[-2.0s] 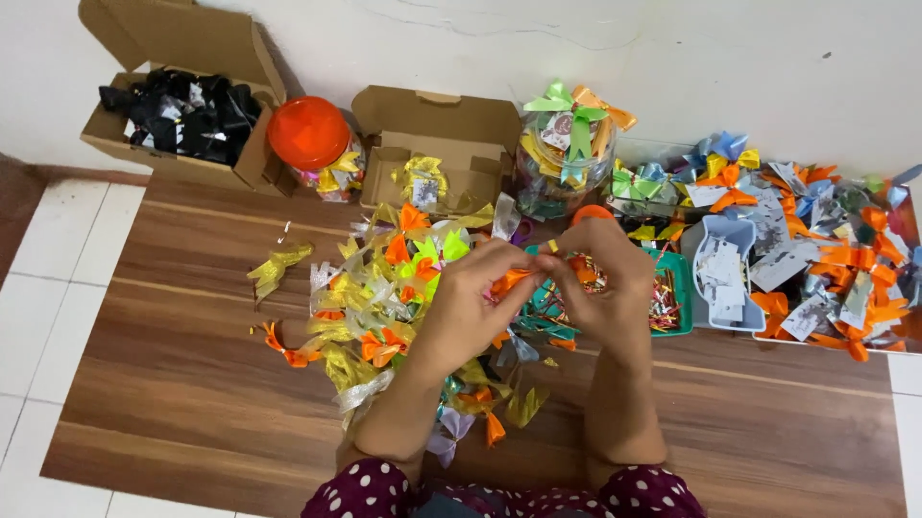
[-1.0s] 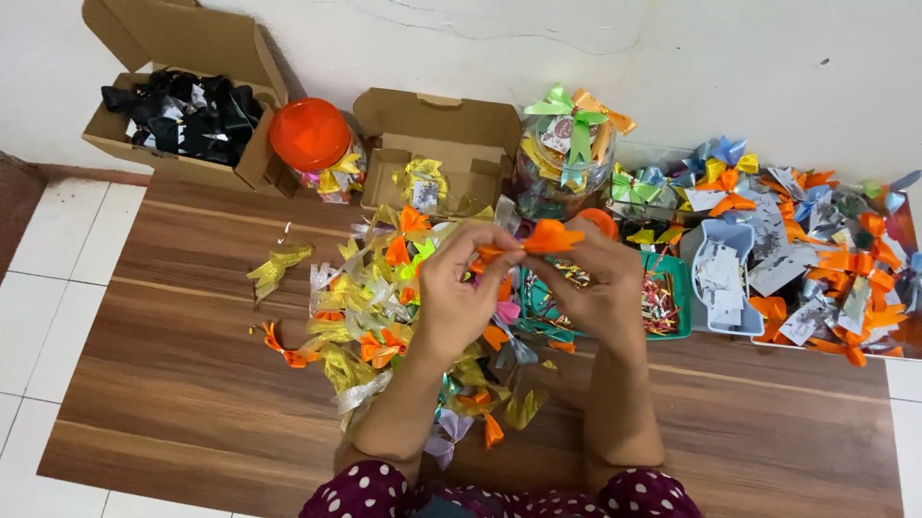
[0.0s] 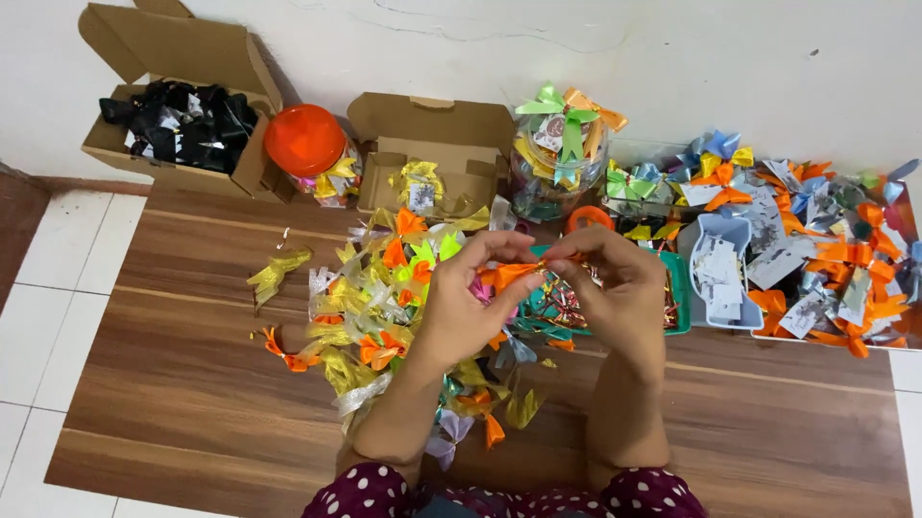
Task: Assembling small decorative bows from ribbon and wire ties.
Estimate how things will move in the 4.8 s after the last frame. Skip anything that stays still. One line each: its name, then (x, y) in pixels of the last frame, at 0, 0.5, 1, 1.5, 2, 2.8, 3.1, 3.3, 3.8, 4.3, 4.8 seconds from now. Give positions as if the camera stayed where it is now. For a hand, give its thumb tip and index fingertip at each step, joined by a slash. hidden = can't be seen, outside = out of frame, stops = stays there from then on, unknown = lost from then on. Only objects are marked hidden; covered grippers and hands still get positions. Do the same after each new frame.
orange ribbon bow: (524, 269) (505, 254) (518, 270) (521, 273) (510, 262) (523, 258) (526, 259) (518, 276) (539, 252) (527, 245) (545, 251)
left hand: (541, 278)/(534, 248) (524, 253)/(523, 240) (534, 273)/(536, 258) (533, 275)/(524, 270) (526, 267)/(510, 268) (526, 264)/(520, 257) (540, 266)/(535, 249) (542, 283)/(541, 266) (538, 262)/(541, 240) (526, 253)/(526, 240) (553, 267)/(547, 239)
right hand: (550, 259)/(553, 252) (533, 252)/(533, 251) (545, 239)/(549, 255) (538, 245)/(544, 260) (550, 243)/(533, 253) (551, 250)/(545, 220) (555, 242)/(543, 242) (569, 234)/(551, 254) (558, 243)/(566, 220) (563, 251)/(568, 246) (553, 240)/(553, 238)

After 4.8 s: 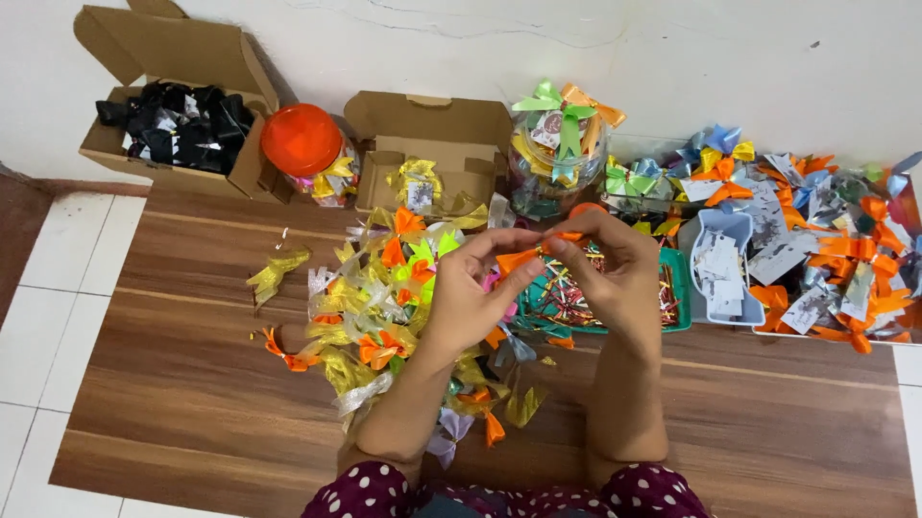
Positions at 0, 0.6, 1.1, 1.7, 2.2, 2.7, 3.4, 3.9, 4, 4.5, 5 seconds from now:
orange ribbon bow: (539, 250) (530, 245) (531, 238) (517, 230) (526, 247) (520, 247) (538, 246) (512, 234) (514, 235) (516, 231) (507, 232)
left hand: (547, 266)/(541, 238) (530, 253)/(527, 237) (533, 246)/(526, 235) (513, 234)/(512, 227) (536, 258)/(532, 236) (520, 252)/(516, 244) (535, 257)/(534, 244) (507, 247)/(505, 236) (510, 248)/(508, 236) (516, 250)/(511, 228) (505, 248)/(503, 231)
right hand: (547, 239)/(547, 236) (527, 259)/(543, 199) (533, 256)/(566, 186) (524, 274)/(554, 198) (546, 242)/(552, 235) (550, 238)/(552, 239) (557, 238)/(569, 222) (759, 249)/(764, 258) (757, 258)/(763, 263) (704, 254)/(732, 250) (774, 222)/(799, 218)

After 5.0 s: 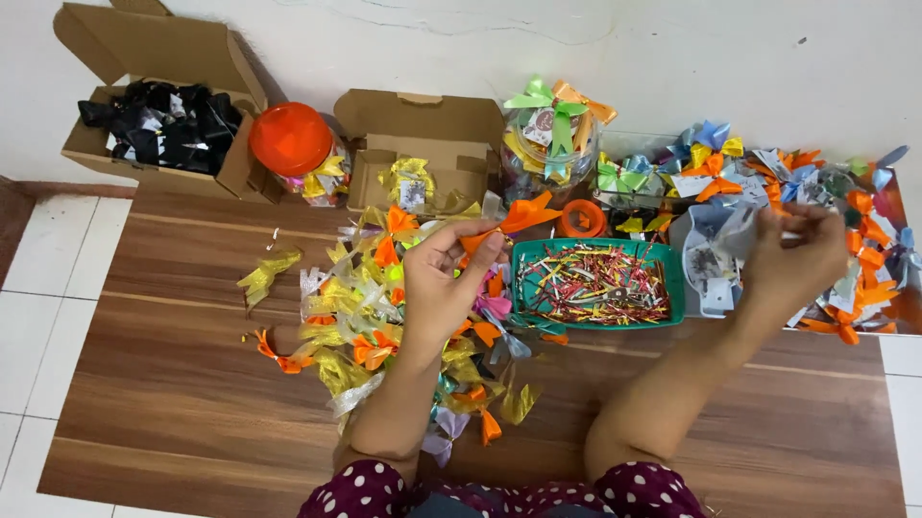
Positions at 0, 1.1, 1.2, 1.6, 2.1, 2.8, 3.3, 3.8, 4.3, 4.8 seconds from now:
orange ribbon bow: (501, 229) (490, 222) (491, 224) (501, 226) (498, 229) (508, 225) (506, 219) (510, 219) (515, 231) (511, 257)
white printed paper tag: (738, 230) (534, 220) (546, 215) (545, 230) (535, 223) (541, 225) (539, 227) (544, 234) (532, 240) (531, 250)
left hand: (499, 245)/(497, 228) (487, 237)/(485, 225) (491, 238)/(488, 228) (497, 246)/(493, 230) (487, 244)/(491, 228) (502, 248)/(502, 225) (501, 247)/(503, 223) (506, 246)/(507, 227) (505, 253)/(510, 237) (521, 262)/(530, 241)
right hand: (764, 215)/(789, 211) (549, 230)/(576, 193) (554, 234)/(575, 186) (538, 246)/(538, 226) (530, 240)/(540, 221) (534, 237)/(545, 222) (526, 245)/(536, 221) (514, 245)/(534, 231) (524, 235)/(516, 248) (524, 232)/(524, 244)

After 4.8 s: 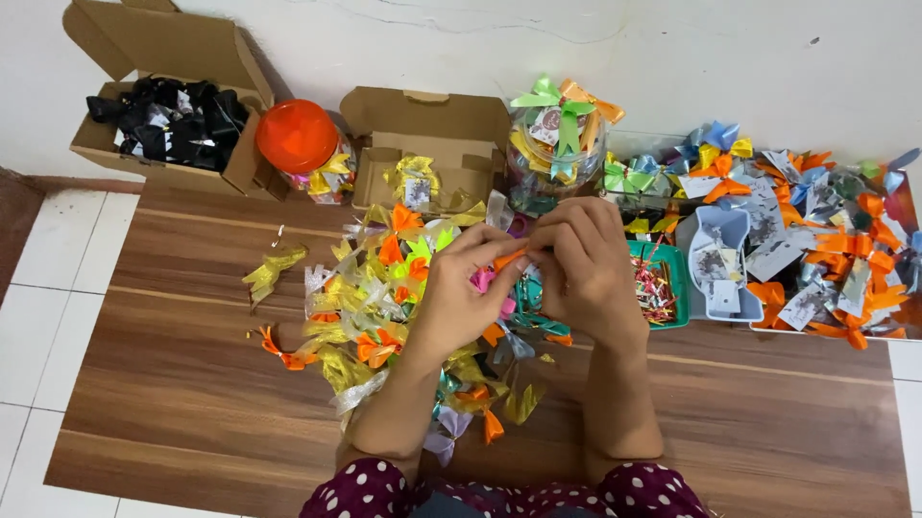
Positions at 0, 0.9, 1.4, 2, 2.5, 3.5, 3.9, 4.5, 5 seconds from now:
orange ribbon bow: (514, 258) (508, 256) (529, 253) (529, 240) (504, 257) (518, 270) (514, 265) (521, 257) (506, 259)
white printed paper tag: (535, 251) (534, 270) (543, 262) (529, 271) (529, 282) hidden hidden hidden hidden
left hand: (524, 263)/(534, 242) (521, 260)/(522, 249) (534, 266)/(528, 245) (522, 249)/(518, 236) (524, 257)/(521, 247) (532, 274)/(535, 267) (532, 270)/(534, 261) (530, 260)/(535, 251) (528, 259)/(535, 250)
right hand: (528, 233)/(528, 245) (542, 237)/(530, 243) (545, 231)/(544, 241) (540, 235)/(547, 241) (528, 241)/(527, 244) (547, 240)/(543, 260) (547, 239)/(543, 259) (549, 233)/(543, 253) (545, 236)/(531, 247)

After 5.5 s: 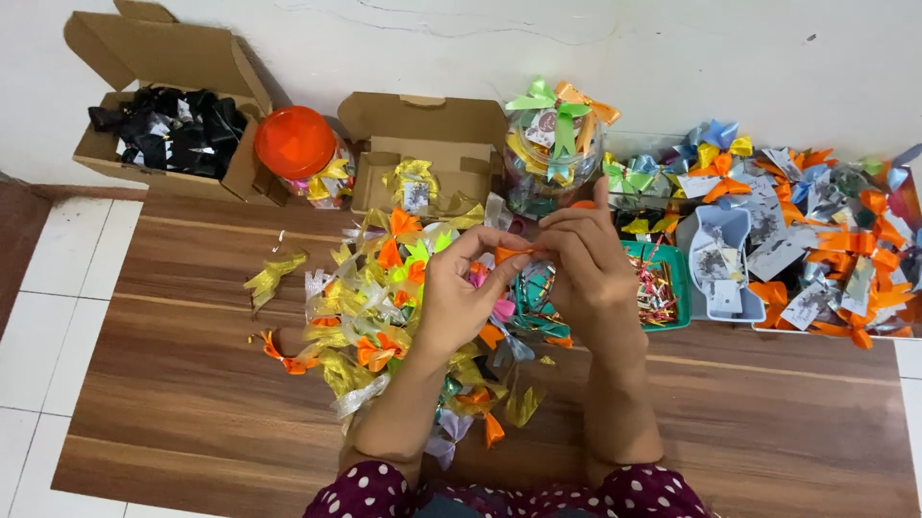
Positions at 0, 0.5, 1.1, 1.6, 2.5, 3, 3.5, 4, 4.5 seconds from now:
orange ribbon bow: (519, 253) (538, 240) (541, 257) (540, 266) (523, 247) (530, 247) (540, 248) (542, 267) (543, 247)
left hand: (528, 257)/(528, 244) (523, 254)/(514, 248) (531, 260)/(540, 252) (535, 267)/(546, 261) (523, 256)/(524, 246) (529, 253)/(530, 241) (529, 262)/(527, 251) (529, 280)/(528, 266) (541, 261)/(542, 235)
right hand: (546, 223)/(534, 242) (546, 245)/(590, 187) (579, 245)/(567, 230) (572, 252)/(561, 255) (554, 241)/(566, 221) (540, 247)/(545, 236) (546, 247)/(544, 240) (551, 260)/(544, 253) (552, 251)/(553, 241)

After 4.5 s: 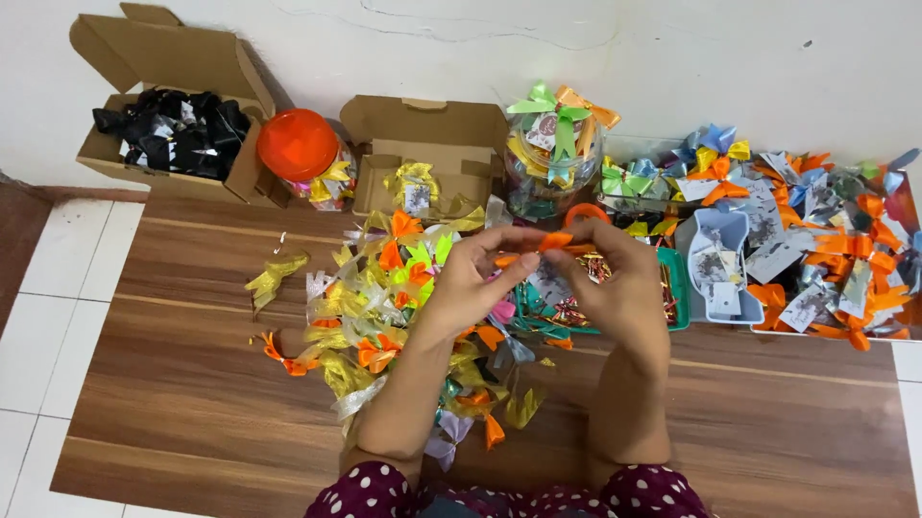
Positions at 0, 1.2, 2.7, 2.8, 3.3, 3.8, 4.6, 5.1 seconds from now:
orange ribbon bow: (542, 249) (397, 196) (417, 187) stops
white printed paper tag: (550, 282) (417, 189) (433, 188) stops
lime green ribbon bow: (434, 250) (434, 250) (527, 268) (523, 265) (537, 295) (532, 274) (541, 270) (536, 260)
left hand: (539, 263)/(540, 238) (393, 215)/(382, 183) (518, 278)/(520, 267) (514, 271)/(518, 260) (530, 297)/(529, 296) (521, 273)/(527, 269) (535, 276)/(533, 274) (533, 263)/(531, 262)
right hand: (550, 253)/(551, 243) (479, 212)/(476, 195) (548, 275)/(574, 231) (528, 290)/(581, 210) (545, 296)/(592, 228) (534, 274)/(539, 263) (549, 261)/(545, 263) (538, 252)/(571, 208)

